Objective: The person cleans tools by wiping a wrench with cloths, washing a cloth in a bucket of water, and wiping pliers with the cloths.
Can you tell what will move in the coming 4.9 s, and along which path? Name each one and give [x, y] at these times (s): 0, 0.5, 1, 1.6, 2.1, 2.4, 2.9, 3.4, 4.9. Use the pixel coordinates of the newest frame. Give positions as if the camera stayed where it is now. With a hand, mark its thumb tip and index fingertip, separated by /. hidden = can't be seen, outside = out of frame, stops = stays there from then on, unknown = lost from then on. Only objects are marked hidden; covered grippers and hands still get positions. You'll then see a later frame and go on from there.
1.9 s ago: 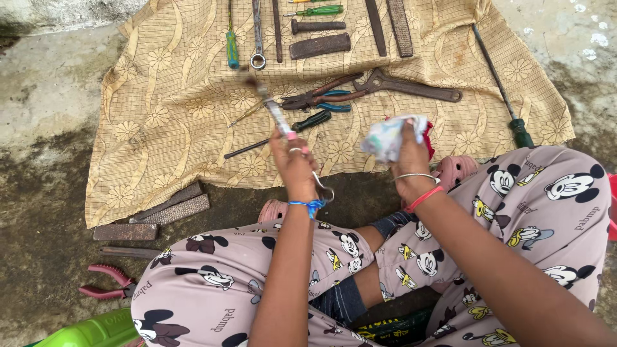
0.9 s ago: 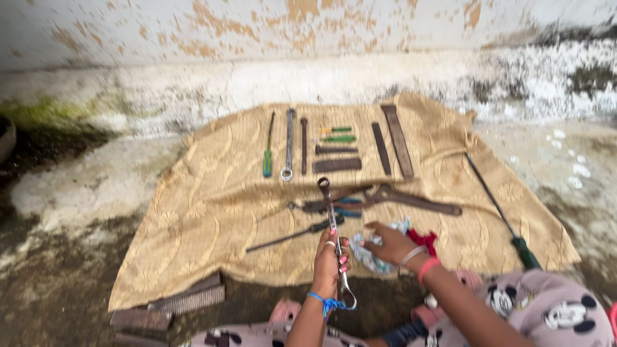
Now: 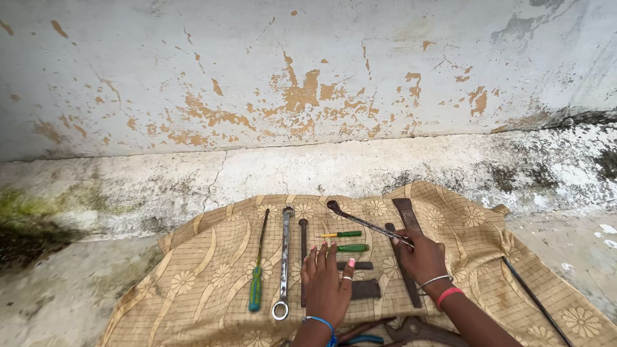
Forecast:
ring wrench with dark rusty end: [390, 234] [377, 238] [380, 247] [382, 246] [382, 244] [383, 238] stops
left hand: [351, 262]/[333, 245] [370, 255]/[356, 230] [370, 258]/[360, 232] [370, 260]/[360, 237] stops
right hand: [396, 242]/[399, 239] [379, 256]/[385, 242] [383, 268]/[387, 252] [399, 254]/[397, 242] [389, 252]/[390, 239] [383, 268]/[379, 251] [416, 256]/[416, 240] [420, 259]/[415, 240] [383, 265]/[379, 240]

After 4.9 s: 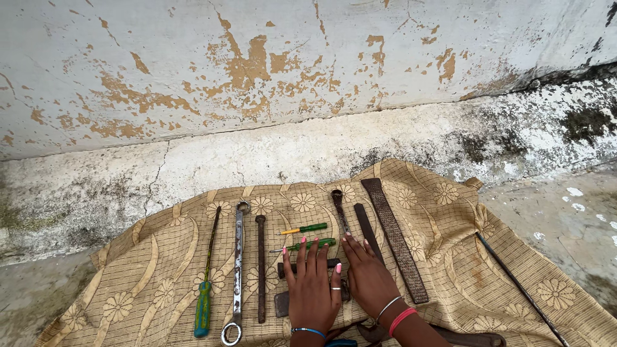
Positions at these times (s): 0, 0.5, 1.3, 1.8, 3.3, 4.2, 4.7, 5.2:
left hand: [336, 268]/[322, 247] [337, 267]/[322, 247] [344, 275]/[326, 249] outside/[421, 337] outside outside outside outside
right hand: [351, 268]/[345, 239] [351, 267]/[345, 240] [356, 269]/[349, 240] outside/[438, 319] outside outside outside outside

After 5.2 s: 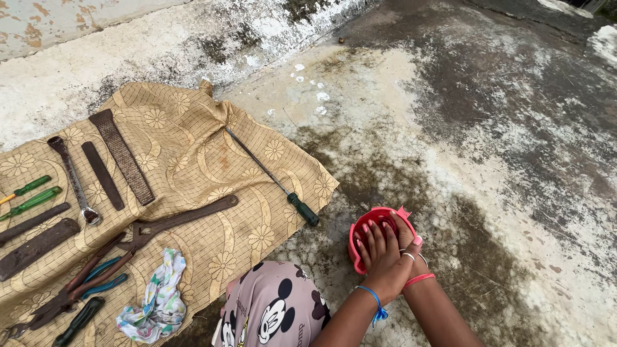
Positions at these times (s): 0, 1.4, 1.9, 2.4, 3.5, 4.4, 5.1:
red cloth: [378, 227] [397, 228] [400, 234] [401, 237] [400, 226] [405, 237] [400, 233]
left hand: [420, 239]/[382, 221] [350, 210]/[366, 206] [357, 210]/[370, 209] [357, 211]/[371, 210] [354, 212]/[367, 211] stops
right hand: [394, 216]/[382, 218] [403, 207]/[386, 214] [400, 218]/[388, 214] [396, 211]/[386, 209] [402, 206]/[388, 213] [410, 196]/[412, 224] [405, 195]/[409, 218]

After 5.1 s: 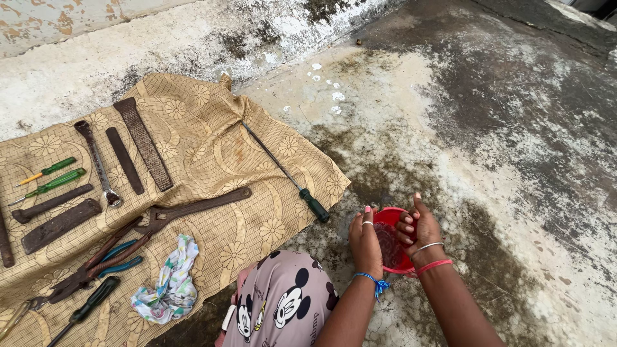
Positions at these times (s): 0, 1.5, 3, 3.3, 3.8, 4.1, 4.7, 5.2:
red cloth: [410, 231] [99, 272] [74, 313] [71, 315] [54, 333] [31, 345] [77, 309] [52, 323]
left hand: [365, 208]/[378, 209] [71, 301]/[73, 282] [68, 325]/[67, 316] [33, 340]/[40, 329] [21, 339]/[36, 335] [1, 345]/outside outside/[61, 345] outside/[17, 335]
right hand: [416, 195]/[420, 217] [97, 276]/[90, 250] [61, 305]/[70, 291] [50, 323]/[67, 296] [65, 325]/[67, 308] [40, 320]/[62, 309] [73, 264]/[86, 278] [76, 278]/[92, 281]

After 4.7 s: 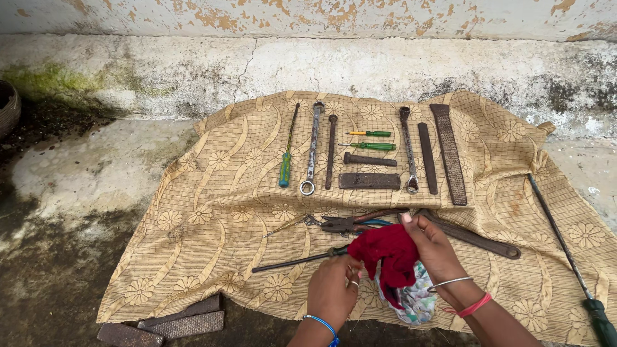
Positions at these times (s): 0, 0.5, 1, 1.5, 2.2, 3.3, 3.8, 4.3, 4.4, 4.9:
red cloth: [388, 255] [371, 253] [344, 265] [338, 249] [336, 233] [338, 264] [404, 277] [448, 258] [459, 243] [544, 243]
blue-handled long-nose pliers: [364, 225] [364, 225] [370, 229] [361, 234] [366, 240] [309, 239] [366, 268] [378, 271] [381, 269] [371, 269]
left hand: [365, 277]/[363, 272] [366, 266]/[357, 247] [341, 250]/[333, 259] [327, 244]/[327, 239] [341, 242]/[340, 234] [323, 238]/[316, 242] [388, 293]/[356, 251] [377, 301]/[355, 283] [378, 300]/[356, 283] [361, 292]/[346, 275]
right hand: [405, 220]/[400, 235] [395, 230]/[397, 240] [391, 253]/[391, 233] [377, 245]/[384, 243] [402, 208]/[393, 228] [330, 296]/[334, 244] [426, 294]/[407, 261] [458, 219]/[458, 212] [480, 213]/[474, 208] [583, 203]/[582, 200]

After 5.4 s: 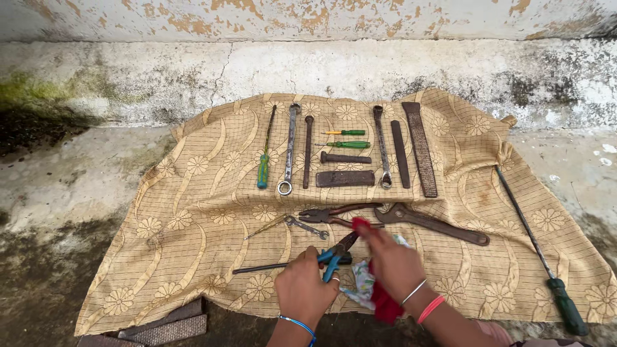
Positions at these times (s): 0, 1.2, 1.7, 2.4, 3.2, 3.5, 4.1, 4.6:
red cloth: [381, 284] [340, 260] [371, 292] [343, 256] [346, 241] [354, 235] [375, 274] [369, 278]
left hand: [331, 277]/[317, 266] [328, 280]/[313, 263] [330, 279]/[313, 263] [333, 278]/[315, 262] [350, 268]/[343, 269] [352, 278]/[350, 275] [354, 279]/[349, 277] [330, 242]/[329, 267]
right hand: [370, 259]/[360, 229] [355, 286]/[341, 247] [364, 279]/[352, 239] [357, 283]/[346, 241] [361, 272]/[345, 235] [364, 267]/[351, 233] [370, 263]/[361, 226] [369, 238]/[354, 227]

